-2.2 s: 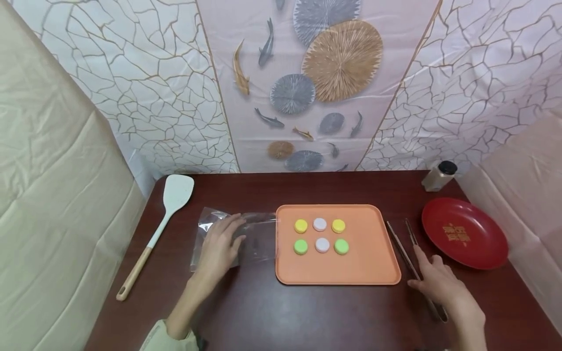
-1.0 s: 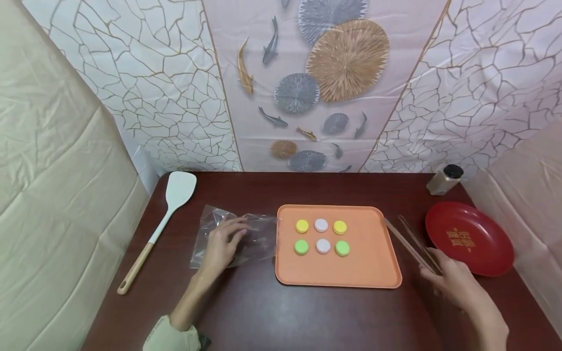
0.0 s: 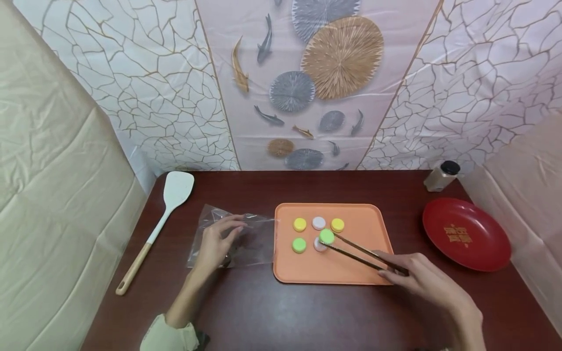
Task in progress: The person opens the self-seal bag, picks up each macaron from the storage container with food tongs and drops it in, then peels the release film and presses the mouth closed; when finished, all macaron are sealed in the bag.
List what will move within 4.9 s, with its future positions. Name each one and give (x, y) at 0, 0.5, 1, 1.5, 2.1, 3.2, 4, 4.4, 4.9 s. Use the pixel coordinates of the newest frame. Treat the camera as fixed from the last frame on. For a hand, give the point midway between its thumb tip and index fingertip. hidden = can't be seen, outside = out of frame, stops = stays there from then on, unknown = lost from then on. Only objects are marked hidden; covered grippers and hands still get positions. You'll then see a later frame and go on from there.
metal food tongs: (365, 256) (316, 248) (301, 243) (268, 244) (252, 245) (325, 242) (372, 246) (364, 240) (327, 242)
green macaron: (327, 237) (278, 237) (263, 235) (234, 243) hidden (201, 246) stops
yellow macaron: (337, 224) (337, 224) (337, 224) (337, 224) (337, 224) (337, 224) (338, 226) (329, 221) (290, 229)
right hand: (378, 264) (330, 252) (311, 251) (281, 249) (263, 245) (339, 247) (382, 253) (377, 249) (342, 248)

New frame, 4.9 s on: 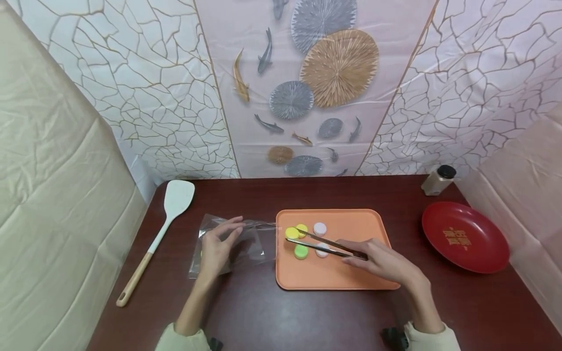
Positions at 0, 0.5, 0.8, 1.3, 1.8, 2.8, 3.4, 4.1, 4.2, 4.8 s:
metal food tongs: (328, 247) (299, 245) (281, 244) (259, 240) (249, 240) (274, 240) (349, 252) (357, 263) (357, 264) (316, 247)
yellow macaron: (292, 234) (265, 238) (247, 237) (227, 238) (210, 233) stops
pale lilac macaron: (322, 251) (322, 251) (322, 251) (322, 251) (322, 251) (322, 251) (322, 251) (322, 249) (322, 249) (281, 237)
right hand: (343, 252) (315, 251) (295, 248) (273, 242) (260, 242) (296, 247) (361, 261) (369, 271) (368, 270) (330, 253)

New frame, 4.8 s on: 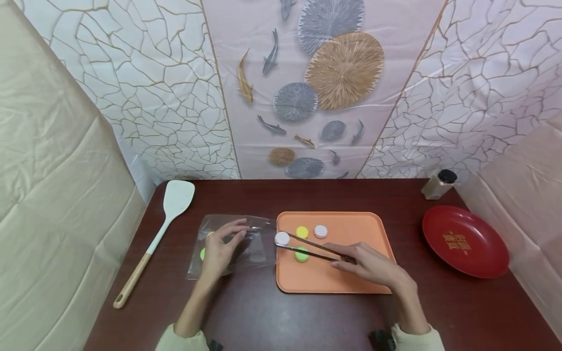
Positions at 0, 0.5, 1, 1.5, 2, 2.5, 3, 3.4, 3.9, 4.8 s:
metal food tongs: (318, 250) (283, 248) (261, 249) (256, 250) (291, 247) (341, 242) (351, 244) (352, 243) (315, 242) (261, 240)
pale lilac macaron: (282, 239) (249, 243) hidden hidden hidden hidden hidden hidden hidden hidden
pale lilac macaron: (321, 231) (321, 231) (321, 231) (321, 231) (321, 231) (321, 231) (321, 231) (319, 230) (280, 233) hidden
right hand: (332, 256) (296, 252) (278, 253) (272, 253) (306, 251) (353, 249) (363, 251) (364, 251) (328, 247) (275, 241)

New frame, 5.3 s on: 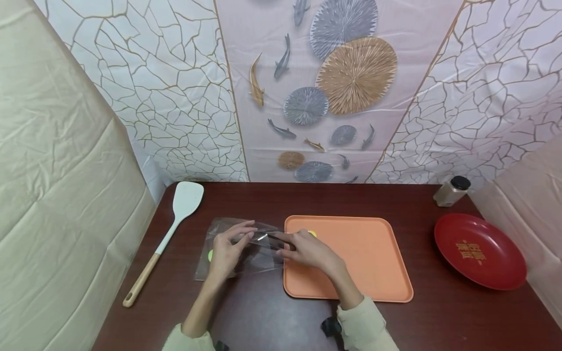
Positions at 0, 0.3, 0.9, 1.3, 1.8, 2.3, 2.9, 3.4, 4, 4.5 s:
metal food tongs: (266, 244) (289, 245) (343, 262) (346, 264) (341, 262) (303, 252) (285, 256) (327, 247) (348, 252) (343, 251)
green macaron: (310, 259) (310, 259) (310, 259) (310, 258) (302, 256) (267, 247) (252, 251) stops
yellow macaron: (313, 233) (313, 233) (313, 233) (313, 233) (313, 233) (313, 233) (313, 233) (313, 233) (313, 233) (301, 238)
right hand: (281, 244) (304, 248) (357, 266) (360, 268) (356, 265) (317, 255) (297, 258) (340, 252) (362, 258) (357, 258)

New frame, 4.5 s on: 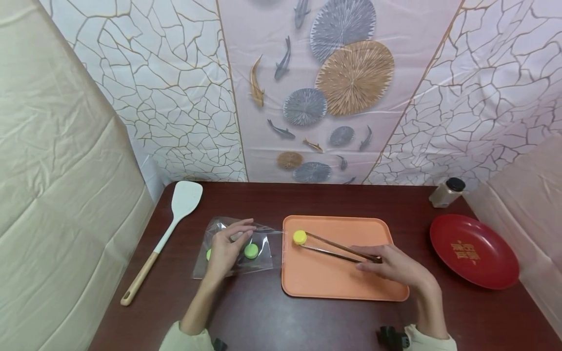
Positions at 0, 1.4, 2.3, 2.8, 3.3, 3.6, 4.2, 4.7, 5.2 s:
clear self-seal bag: (241, 248) (243, 248) (242, 249) (243, 248) (243, 248) (243, 247) (245, 247) (246, 265) (274, 294)
metal food tongs: (341, 251) (310, 249) (425, 263) (424, 273) (431, 280) stops
green macaron: (209, 254) (209, 254) (209, 254) (209, 254) (209, 254) (209, 254) (209, 254) (226, 283) (273, 318)
green macaron: (251, 251) (251, 251) (251, 251) (251, 251) (251, 251) (251, 251) (251, 251) (254, 264) (279, 299)
yellow macaron: hidden hidden (218, 239) (218, 239) (218, 239) (218, 239) (218, 239) (237, 268) (260, 305)
yellow macaron: (299, 237) (256, 237) (256, 237) (256, 237) (256, 237) (256, 237) (256, 237) (253, 249) (265, 288)
pale lilac macaron: hidden hidden hidden hidden (236, 254) (236, 254) (236, 254) (242, 272) (272, 294)
left hand: (261, 229) (260, 229) (262, 231) (267, 233) (278, 217) (282, 223) (279, 224) (262, 224) (258, 252)
right hand: (354, 257) (329, 254) (439, 280) (430, 288) unknown

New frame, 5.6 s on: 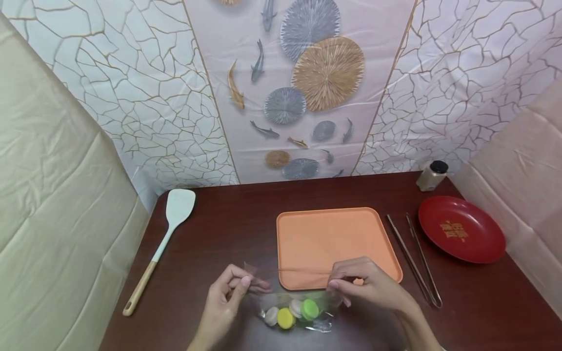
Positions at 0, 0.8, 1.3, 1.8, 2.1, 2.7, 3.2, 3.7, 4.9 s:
clear self-seal bag: (294, 297) (290, 308) (288, 305) (289, 302) (290, 299) (287, 303) (283, 305) (285, 293) (285, 273)
green macaron: (310, 309) (309, 311) (309, 312) (308, 310) (309, 307) (306, 314) (303, 310) (300, 306) (295, 291)
yellow macaron: (285, 318) (287, 317) (286, 315) (286, 316) (285, 318) (285, 317) (284, 317) (278, 314) (273, 308)
pale lilac macaron: (297, 308) (295, 305) (294, 304) (294, 303) (292, 303) hidden hidden (285, 300) (278, 294)
pale lilac macaron: (271, 316) (273, 315) (272, 313) (273, 313) (272, 314) (271, 313) (270, 314) (265, 310) (260, 306)
left hand: (258, 278) (271, 265) (268, 268) (268, 271) (266, 272) (262, 273) (264, 272) (265, 264) (252, 255)
right hand: (334, 287) (269, 266) (263, 258) (266, 262) (266, 264) (260, 263) (261, 261) (276, 254) (332, 221)

